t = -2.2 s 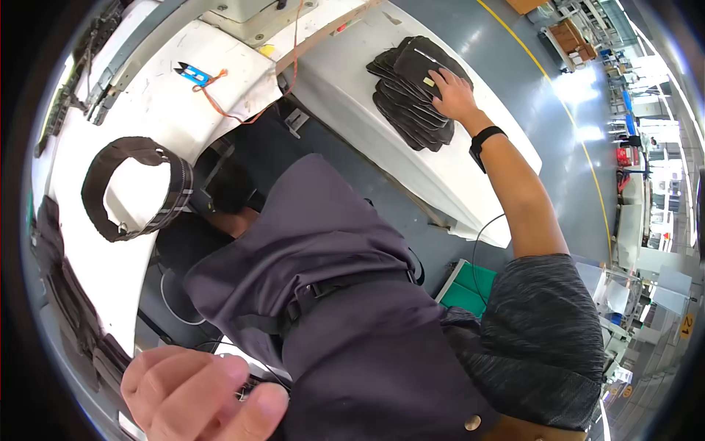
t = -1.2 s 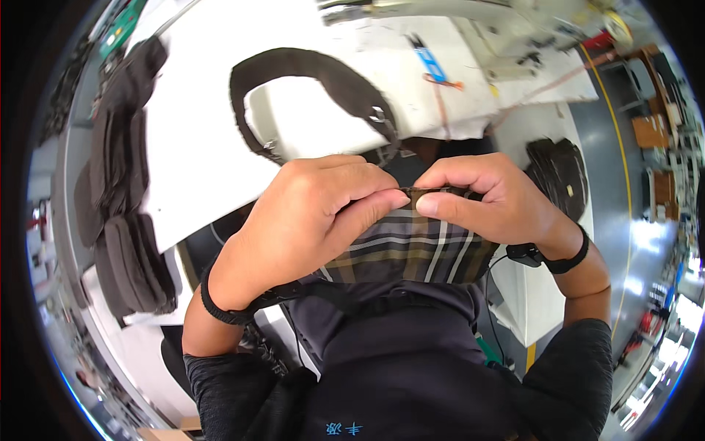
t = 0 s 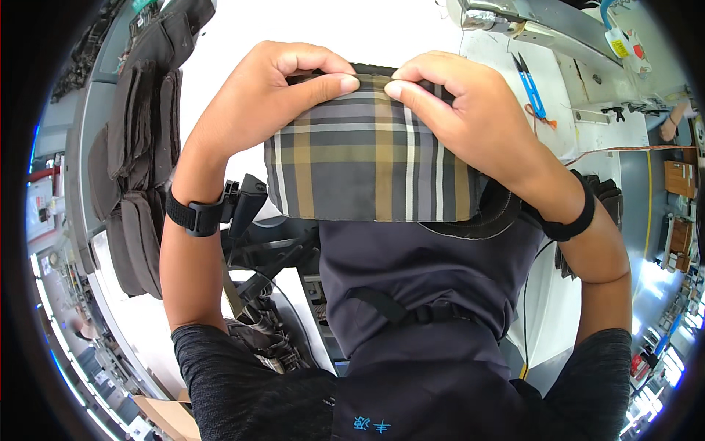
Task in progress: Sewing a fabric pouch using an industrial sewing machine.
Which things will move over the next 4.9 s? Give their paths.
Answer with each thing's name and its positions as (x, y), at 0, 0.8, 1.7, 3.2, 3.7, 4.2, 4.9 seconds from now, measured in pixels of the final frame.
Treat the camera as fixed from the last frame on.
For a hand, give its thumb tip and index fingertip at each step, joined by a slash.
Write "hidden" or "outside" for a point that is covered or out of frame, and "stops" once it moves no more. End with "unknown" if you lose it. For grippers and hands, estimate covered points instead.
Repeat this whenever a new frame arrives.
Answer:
plaid fabric panel with black backing: (372, 154) (386, 174) (357, 191) (395, 199) (403, 199) (402, 198) (418, 214)
black zippered pouch body with plaid lining: (430, 171) (436, 182) (421, 195) (436, 155) (463, 205) (467, 207) (465, 191)
left hand: (348, 88)/(343, 89) (357, 115)/(347, 102) (332, 130)/(339, 117) (315, 163)/(335, 132) (320, 141)/(338, 120) (325, 136)/(335, 118) (345, 177)/(366, 149)
right hand: (400, 91)/(405, 87) (417, 119)/(446, 121) (438, 150)/(431, 139) (469, 163)/(497, 164) (465, 148)/(495, 151) (467, 151)/(490, 142) (494, 182)/(504, 168)

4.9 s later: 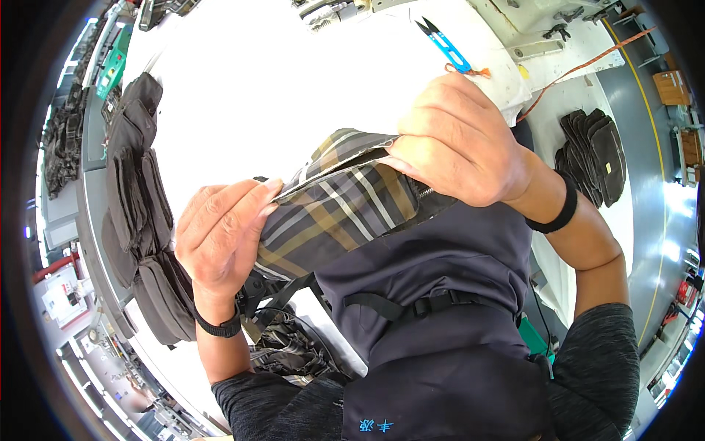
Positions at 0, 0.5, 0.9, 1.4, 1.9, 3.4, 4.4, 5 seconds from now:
plaid fabric panel with black backing: (334, 218) (321, 208) (302, 180) (279, 112) (271, 95) (246, 52) (289, 49) (284, 23)
black zippered pouch body with plaid lining: (374, 182) (377, 188) (391, 186) (386, 145) (368, 147) (329, 117) (342, 134) (316, 92)
left hand: (273, 205)/(269, 180) (270, 175)/(276, 158) (285, 108)/(293, 96) (282, 8)/outside (271, 0)/outside (210, 87)/(214, 62) (306, 102)/(319, 60) (281, 54)/(286, 27)
right hand: (414, 161)/(406, 145) (377, 153)/(384, 119) (338, 110)/(350, 107) (329, 24)/(314, 44) (321, 26)/(316, 47) (322, 85)/(294, 69) (341, 97)/(315, 73) (317, 53)/(306, 44)

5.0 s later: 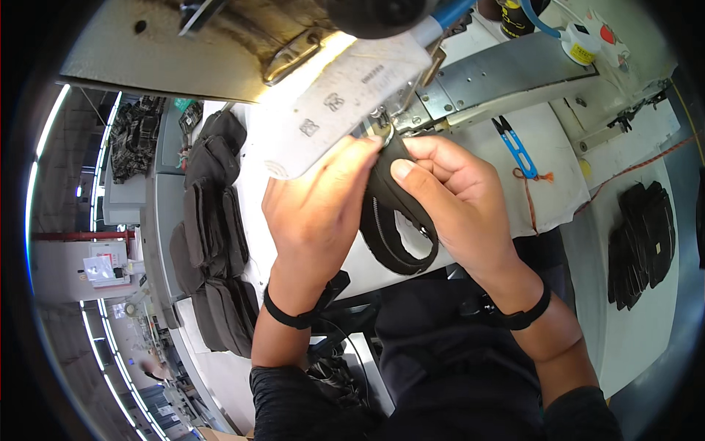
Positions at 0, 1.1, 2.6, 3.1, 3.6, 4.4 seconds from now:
plaid fabric panel with black backing: (369, 132) (370, 127) (345, 150) (361, 155) (363, 175) (368, 164)
black zippered pouch body with plaid lining: (397, 207) (394, 210) (402, 200) (397, 219) (395, 218) (403, 225)
left hand: (366, 161)/(371, 142) (340, 148)/(372, 134) (370, 190)/(380, 172) (367, 187)/(368, 163) (344, 170)/(373, 158) (376, 184)/(390, 166)
right hand: (399, 168)/(389, 153) (404, 177)/(390, 146) (416, 210)/(403, 184) (412, 222)/(409, 184) (415, 222)/(409, 184) (419, 225)/(413, 181)

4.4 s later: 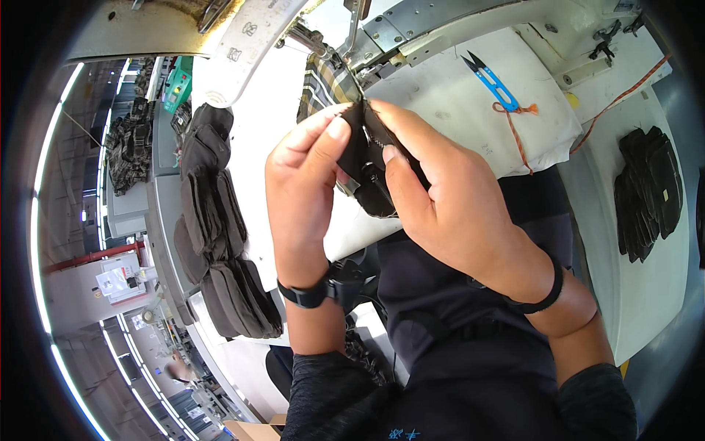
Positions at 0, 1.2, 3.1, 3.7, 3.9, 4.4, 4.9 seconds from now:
plaid fabric panel with black backing: (333, 108) (297, 113) (315, 58) (304, 70) (303, 79) (314, 121) (330, 143)
black zippered pouch body with plaid lining: (377, 165) (378, 153) (347, 156) (374, 158) (388, 157) (397, 136) (417, 226)
left hand: (344, 128)/(359, 111) (355, 120)/(352, 93) (315, 98)/(327, 78) (336, 98)/(338, 80) (348, 102)/(345, 81) (393, 150)/(384, 118) (402, 220)/(407, 190)
right hand: (391, 160)/(379, 116) (383, 120)/(361, 93) (363, 106)/(355, 95) (376, 115)/(378, 121) (378, 114)/(385, 125) (400, 137)/(383, 124) (425, 205)/(407, 175)

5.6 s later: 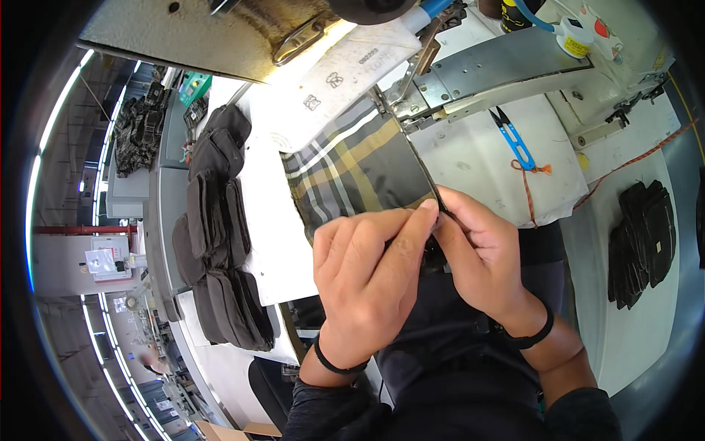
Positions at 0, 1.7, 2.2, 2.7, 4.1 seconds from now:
plaid fabric panel with black backing: (358, 171) (364, 128) (362, 126) (371, 117) (358, 97)
black zippered pouch body with plaid lining: (434, 237) (376, 198) (363, 186) (356, 187) (346, 182)
left hand: (413, 237)/(425, 206) (357, 164)/(383, 140) (356, 145)/(377, 123) (358, 133)/(376, 115) (352, 131)/(384, 114)
right hand: (435, 219)/(418, 192) (401, 174)/(398, 162) (396, 151)/(393, 148) (389, 144)/(391, 136) (374, 126)/(385, 173)

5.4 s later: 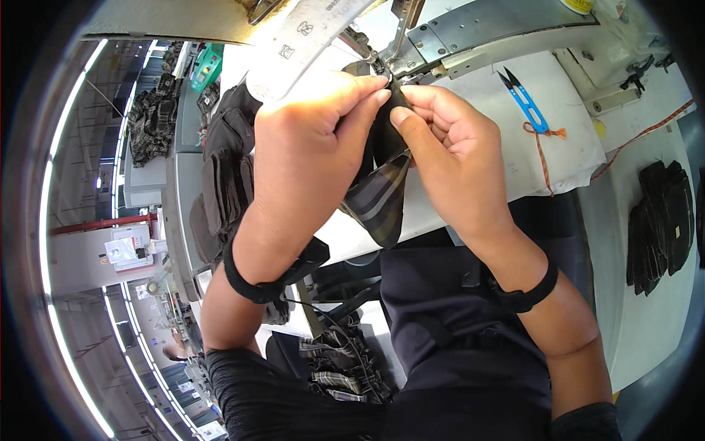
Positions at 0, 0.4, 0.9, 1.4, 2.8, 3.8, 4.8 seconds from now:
plaid fabric panel with black backing: (363, 83) (359, 86) (353, 108) (366, 98) (361, 94) (360, 79) (365, 80)
black zippered pouch body with plaid lining: (380, 171) (399, 167) (382, 163) (402, 175) (398, 170) (367, 149) (368, 172)
left hand: (378, 104)/(382, 85) (376, 106)/(373, 84) (346, 109)/(351, 98) (375, 135)/(388, 106) (383, 143)/(392, 110) (349, 110)/(348, 85) (347, 106)/(377, 78)
right hand: (398, 113)/(389, 105) (404, 111)/(392, 103) (403, 138)/(397, 115) (404, 143)/(396, 144) (413, 150)/(410, 128) (380, 107)/(403, 94) (392, 106)/(395, 112)

